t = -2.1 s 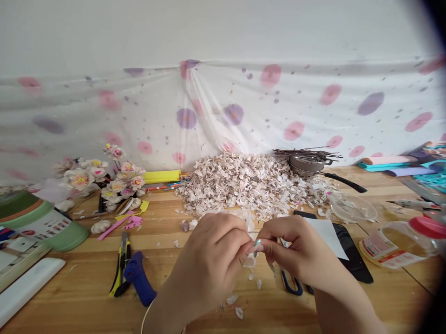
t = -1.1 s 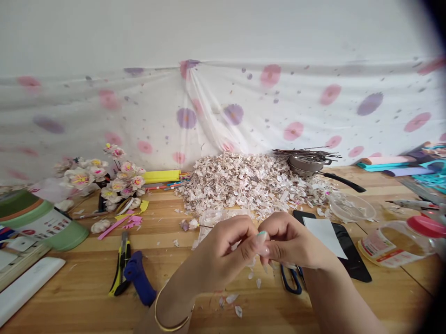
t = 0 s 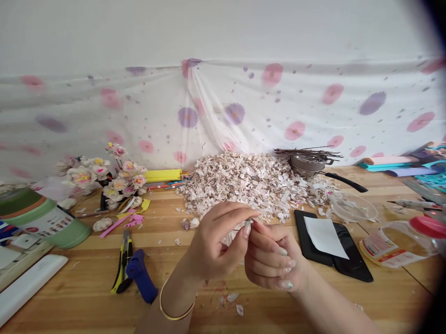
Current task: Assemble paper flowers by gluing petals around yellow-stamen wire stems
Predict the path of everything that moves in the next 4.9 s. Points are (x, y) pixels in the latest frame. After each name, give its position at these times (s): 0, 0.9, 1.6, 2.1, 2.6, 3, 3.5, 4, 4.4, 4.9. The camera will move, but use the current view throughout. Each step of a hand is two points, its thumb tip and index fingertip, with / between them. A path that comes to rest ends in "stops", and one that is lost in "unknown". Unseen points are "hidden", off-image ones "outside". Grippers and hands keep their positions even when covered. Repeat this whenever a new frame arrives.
left hand: (246, 226)/(263, 218) (240, 221)/(250, 219) (240, 233)/(252, 227) (240, 224)/(246, 217) (242, 219)/(253, 212) (239, 217)/(247, 217) (244, 249)/(255, 237) (251, 252)/(273, 243) (252, 242)/(252, 269) (256, 248)/(243, 268)
right hand: (255, 222)/(280, 250) (249, 221)/(270, 251) (253, 231)/(282, 258) (248, 218)/(262, 247) (253, 217)/(282, 236) (248, 219)/(268, 240) (258, 238)/(278, 277) (264, 250)/(281, 285) (261, 256)/(282, 285) (251, 258)/(277, 281)

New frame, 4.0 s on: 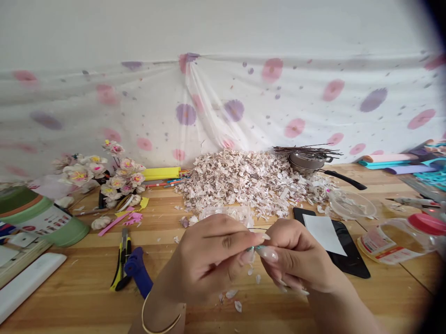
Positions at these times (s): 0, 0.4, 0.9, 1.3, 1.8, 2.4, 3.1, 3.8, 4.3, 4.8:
left hand: (248, 251)/(271, 241) (249, 241)/(250, 268) (254, 246)/(241, 266) (249, 256)/(252, 250) (257, 263)/(261, 261) (276, 285)/(251, 298) (249, 222)/(245, 241) (254, 251)/(246, 266) (259, 233)/(251, 258) (293, 277)/(310, 273)
right hand: (262, 248)/(279, 283) (259, 255)/(280, 283) (249, 257)/(275, 279) (260, 251)/(266, 260) (279, 259)/(272, 259) (266, 287)/(281, 295) (251, 231)/(262, 255) (257, 256)/(277, 272) (270, 222)/(274, 246) (276, 189)/(276, 208)

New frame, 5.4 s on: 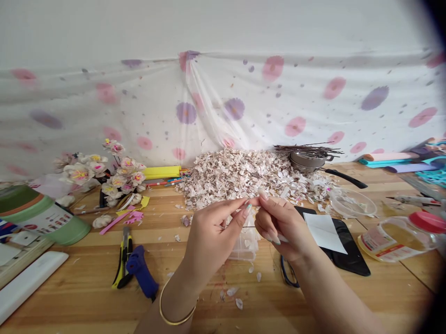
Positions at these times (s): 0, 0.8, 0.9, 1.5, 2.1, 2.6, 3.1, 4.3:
left hand: (247, 210)/(252, 201) (239, 209)/(242, 215) (243, 213)/(249, 210) (255, 221)/(265, 217) (255, 219)/(259, 220) (254, 218)/(259, 220) (256, 223)/(265, 223) (253, 219)/(260, 219)
right hand: (260, 193)/(245, 206) (294, 190)/(269, 213) (286, 191)/(261, 212) (280, 210)/(273, 237) (277, 204)/(265, 262) (278, 202)/(263, 251) (274, 199)/(287, 246) (270, 199)/(281, 257)

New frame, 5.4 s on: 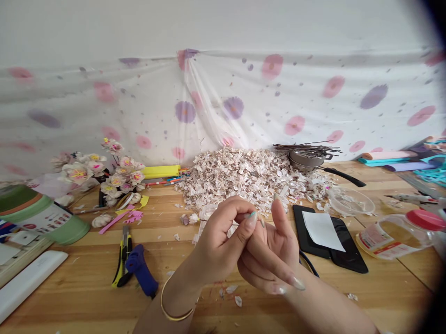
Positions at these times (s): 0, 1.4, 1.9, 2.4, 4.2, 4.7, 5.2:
left hand: (252, 217)/(257, 224) (253, 223)/(258, 227) (237, 210)/(240, 214) (237, 225)/(242, 249) unknown
right hand: (268, 201)/(271, 246) (273, 202)/(256, 257) (303, 222)/(256, 223) (256, 287)/(236, 246) (306, 243)/(311, 245) (309, 258)/(306, 248) (313, 248)/(317, 237)

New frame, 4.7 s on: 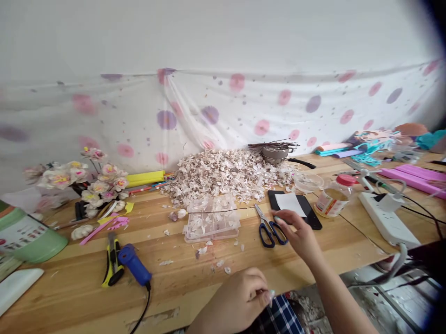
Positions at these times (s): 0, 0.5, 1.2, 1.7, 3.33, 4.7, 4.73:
paper flower on wire stem: (182, 214) (182, 214) (182, 214) (184, 214) outside (228, 314) (227, 318)
left hand: (272, 294)/(273, 305) (243, 284)/(241, 302) (239, 290)/(240, 298) (238, 285)/(238, 297) unknown
right hand: (276, 220)/(277, 217) (284, 220)/(287, 211) (243, 225)/(241, 207) (238, 212)/(237, 215) outside (213, 313)/(202, 303) (213, 313)/(202, 304)

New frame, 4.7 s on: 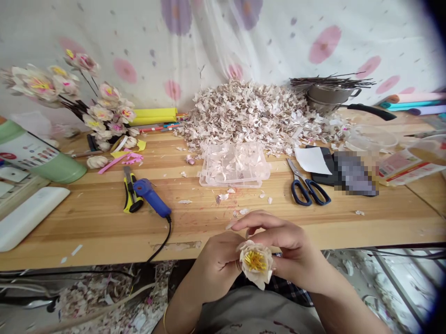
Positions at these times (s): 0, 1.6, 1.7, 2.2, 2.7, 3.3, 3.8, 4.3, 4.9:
blue hot glue gun: (151, 198) (151, 198) (147, 194) (190, 167) (212, 187) (246, 219) stops
paper flower on wire stem: (256, 263) (212, 263) (212, 260) (195, 225) (203, 181) (208, 180) stops
left hand: (259, 259)/(255, 277) (213, 272)/(216, 280) (211, 269)/(217, 280) (205, 261)/(218, 268) (214, 213)/(224, 216) (218, 211)/(224, 221) (217, 212)/(224, 220) (217, 212)/(223, 224) (218, 212)/(223, 225)
right hand: (251, 265)/(238, 254) (145, 214)/(163, 207) (143, 210)/(159, 205) (187, 184)/(187, 181) unknown

